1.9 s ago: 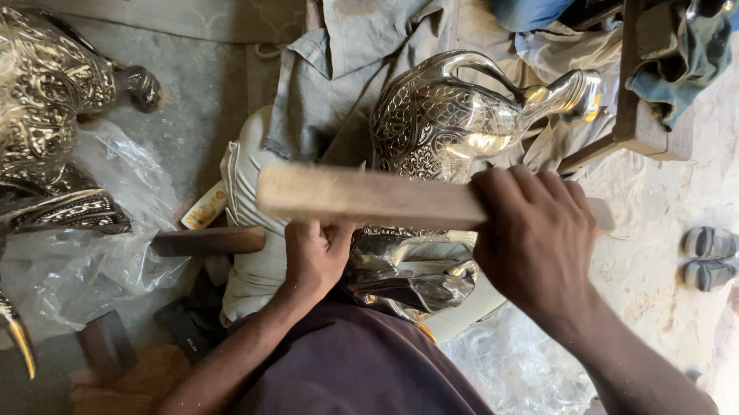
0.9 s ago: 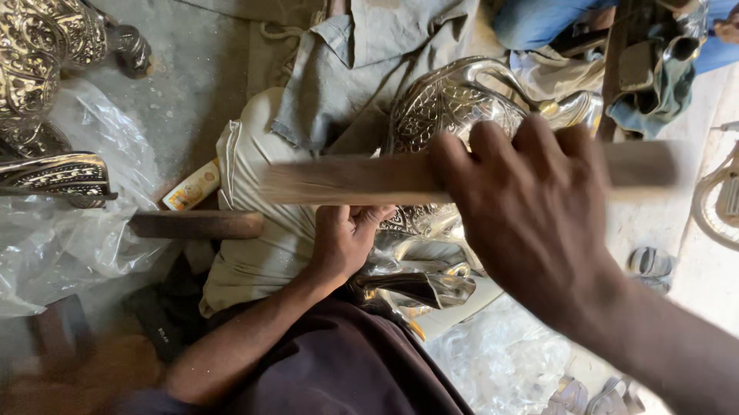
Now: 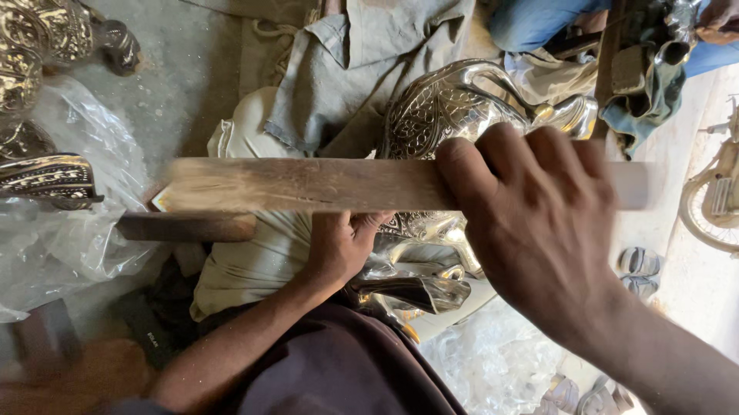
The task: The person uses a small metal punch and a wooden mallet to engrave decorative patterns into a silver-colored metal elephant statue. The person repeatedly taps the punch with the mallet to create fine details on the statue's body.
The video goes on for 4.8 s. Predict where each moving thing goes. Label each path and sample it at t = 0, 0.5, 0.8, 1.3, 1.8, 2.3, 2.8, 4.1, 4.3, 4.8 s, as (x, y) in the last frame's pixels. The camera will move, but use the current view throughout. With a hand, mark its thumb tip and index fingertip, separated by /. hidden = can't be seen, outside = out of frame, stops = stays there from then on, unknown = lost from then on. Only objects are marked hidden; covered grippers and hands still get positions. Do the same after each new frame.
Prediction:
wooden mallet stick: (404, 186) (462, 215) (415, 195) (451, 210) (460, 227) (438, 222) (415, 207) (473, 236) (460, 186) (413, 100)
small metal punch: hidden hidden hidden hidden hidden hidden hidden hidden (345, 184) (365, 183)
left hand: (388, 209)/(380, 196) (391, 218)/(381, 210) (393, 216)/(385, 205) (400, 224)/(393, 212) (394, 227)/(385, 221) (393, 223)/(385, 223) (398, 228)/(395, 214) (389, 224)/(384, 214) (363, 202)/(345, 180) (382, 202)/(372, 189)
right hand: (478, 182)/(479, 174) (493, 202)/(481, 195) (505, 193)/(494, 186) (507, 214)/(493, 201) (513, 234)/(507, 224) (516, 238)/(514, 220) (514, 230)/(509, 214) (525, 250)/(529, 239) (506, 255)/(534, 245) (481, 186)/(503, 177)

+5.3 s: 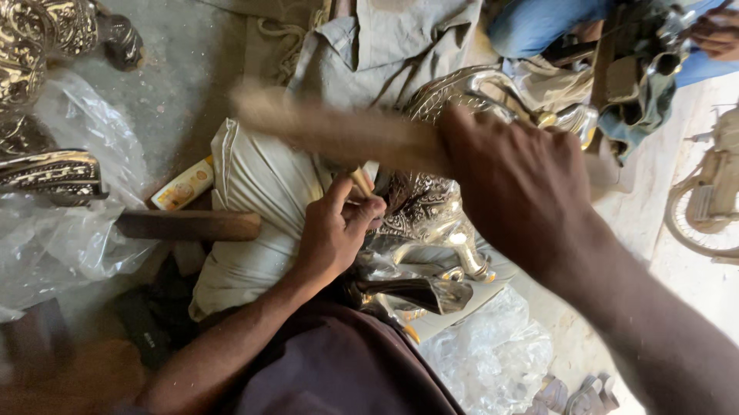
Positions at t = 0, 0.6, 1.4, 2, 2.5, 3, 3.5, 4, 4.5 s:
wooden mallet stick: (410, 141) (403, 162) (432, 187) (416, 202) (448, 218) (371, 249) (396, 264) (425, 255) (481, 260)
small metal punch: (365, 187) (365, 198) (360, 210) hidden hidden hidden (356, 240) hidden hidden
left hand: (380, 202)/(372, 190) (384, 208)/(373, 201) (377, 219)/(370, 212) (375, 227)/(365, 226) (373, 234)/(368, 217) (374, 241)/(372, 243) (381, 245)/(380, 232) (395, 252)/(381, 241) (397, 259)/(388, 245)
right hand: (468, 131)/(472, 143) (479, 161)/(475, 161) (486, 179)/(480, 177) (459, 186)/(465, 177) (468, 209)/(470, 204) (457, 227)/(456, 217) (461, 226)/(469, 222) (455, 249)/(463, 234) (451, 240)/(479, 243)

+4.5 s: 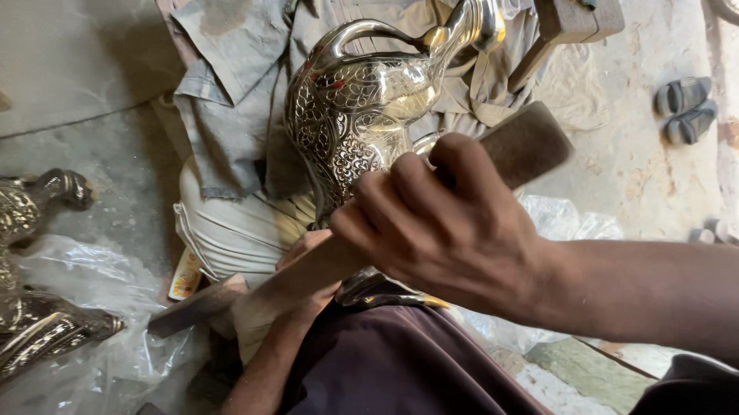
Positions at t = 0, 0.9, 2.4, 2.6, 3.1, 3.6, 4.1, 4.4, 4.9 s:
wooden mallet stick: (398, 225) (365, 259) (557, 190) (555, 198) (506, 104) (384, 130) (386, 193) (347, 165) (348, 183)
small metal punch: hidden (321, 261) (230, 252) (242, 238) (304, 221) (316, 209) (315, 201) (315, 196) (326, 203)
left hand: (358, 247)/(344, 238) (358, 254)/(349, 240) (252, 252)/(228, 244) (276, 241)/(243, 225) (328, 220)/(314, 210) (337, 211)/(323, 208) (332, 207)/(320, 192) (337, 209)/(326, 200) (339, 211)/(325, 200)
right hand: (362, 220)/(382, 212) (372, 212)/(385, 207) (513, 228)/(513, 232) (526, 237)/(527, 234) (463, 223)/(497, 190) (450, 173)/(472, 152) (440, 190)/(445, 177) (435, 192)/(447, 174) (443, 187)/(444, 173)

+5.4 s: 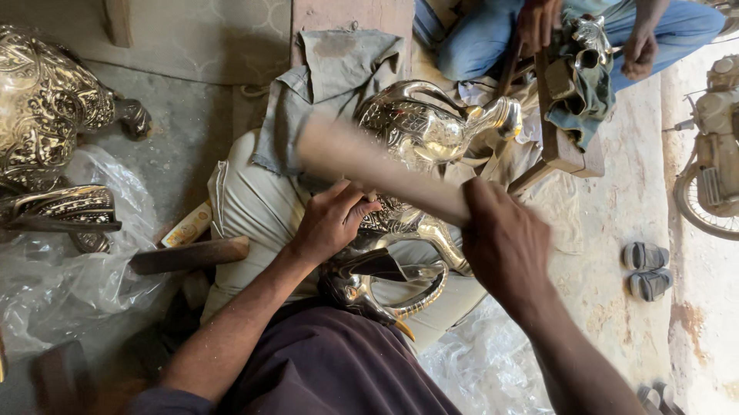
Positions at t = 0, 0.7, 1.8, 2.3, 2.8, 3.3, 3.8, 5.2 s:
wooden mallet stick: (398, 179) (413, 175) (423, 152) (399, 150) (395, 142) (388, 164) (419, 130) (527, 241)
small metal punch: (361, 190) (351, 181) (369, 182) (372, 182) (371, 186) (372, 190) (374, 184) (320, 164)
left hand: (378, 206)/(374, 188) (366, 189)/(358, 181) (377, 197)/(370, 181) (379, 198)/(374, 179) (377, 202)/(377, 177) (377, 199)/(378, 176) (375, 198)/(376, 175) (340, 177)/(330, 160)
right hand: (474, 210)/(474, 203) (485, 204)/(490, 199) (477, 198)/(493, 193) (457, 193)/(482, 182) (452, 202)/(470, 185) (470, 201)/(474, 195) (452, 195)/(471, 181) (485, 269)/(495, 272)

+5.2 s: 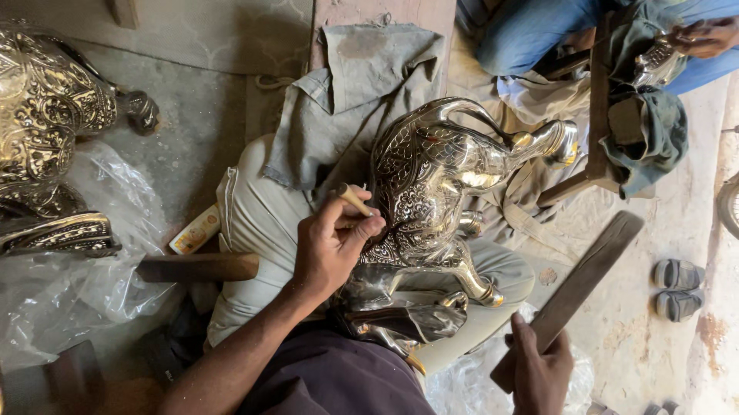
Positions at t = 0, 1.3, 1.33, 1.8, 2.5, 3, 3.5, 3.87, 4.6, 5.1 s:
wooden mallet stick: (569, 297) (451, 115) (445, 121) (401, 176) (374, 206) (444, 224) (537, 299) (550, 276) (522, 260) (496, 249)
small metal punch: (358, 203) (405, 204) (405, 206) (365, 221) hidden hidden (351, 187) hidden hidden hidden
engraved metal elephant statue: (425, 213) (425, 213) (425, 213) (425, 213) (425, 213) (425, 213) (425, 213) (456, 226) (457, 230) (469, 232)
left hand: (378, 219)/(369, 198) (411, 225)/(407, 209) (411, 225)/(407, 209) (396, 227)/(390, 215) (380, 236)/(373, 228) (398, 231)/(395, 224) (370, 204)/(360, 182) (512, 212)/(523, 186) (491, 214)/(501, 211) (498, 217)/(508, 209)
right hand: (518, 320)/(527, 322) (537, 234)/(553, 195) (540, 234)/(550, 199) (534, 221)/(548, 197) (520, 247)/(524, 220) (530, 273)/(541, 258) (488, 326)/(494, 328) (492, 310)/(495, 308) (479, 309)/(492, 297) (475, 308)/(486, 297)

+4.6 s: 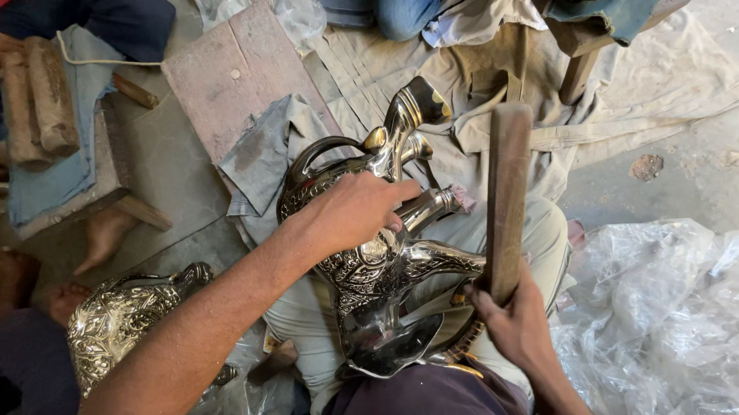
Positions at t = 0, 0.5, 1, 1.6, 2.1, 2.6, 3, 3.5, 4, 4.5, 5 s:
wooden mallet stick: (506, 207) (469, 215) (511, 199) (492, 202) (494, 194) (449, 205) (448, 201) (494, 174) (443, 204) (499, 155) (423, 194)
small metal punch: hidden hidden hidden (402, 209) (404, 210) (403, 207) (401, 207) (397, 206) (396, 209) (388, 209) (382, 212)
left hand: (394, 216)/(407, 202) (398, 215)/(405, 200) (392, 217)/(406, 202) (392, 221)/(402, 203) (392, 225)/(395, 207) (391, 223)/(394, 204) (393, 223)/(393, 202) (391, 222)/(392, 201) (392, 227)/(392, 198) (376, 223)/(383, 206) (374, 220)/(381, 201)
right hand: (477, 292)/(495, 267) (474, 292)/(489, 270) (473, 286)/(488, 265) (483, 282)/(499, 258) (489, 280)/(505, 263) (490, 273)/(502, 247) (486, 277)/(496, 253) (493, 270)/(503, 244) (491, 270)/(501, 248) (481, 258)/(495, 235) (483, 246)/(495, 221)

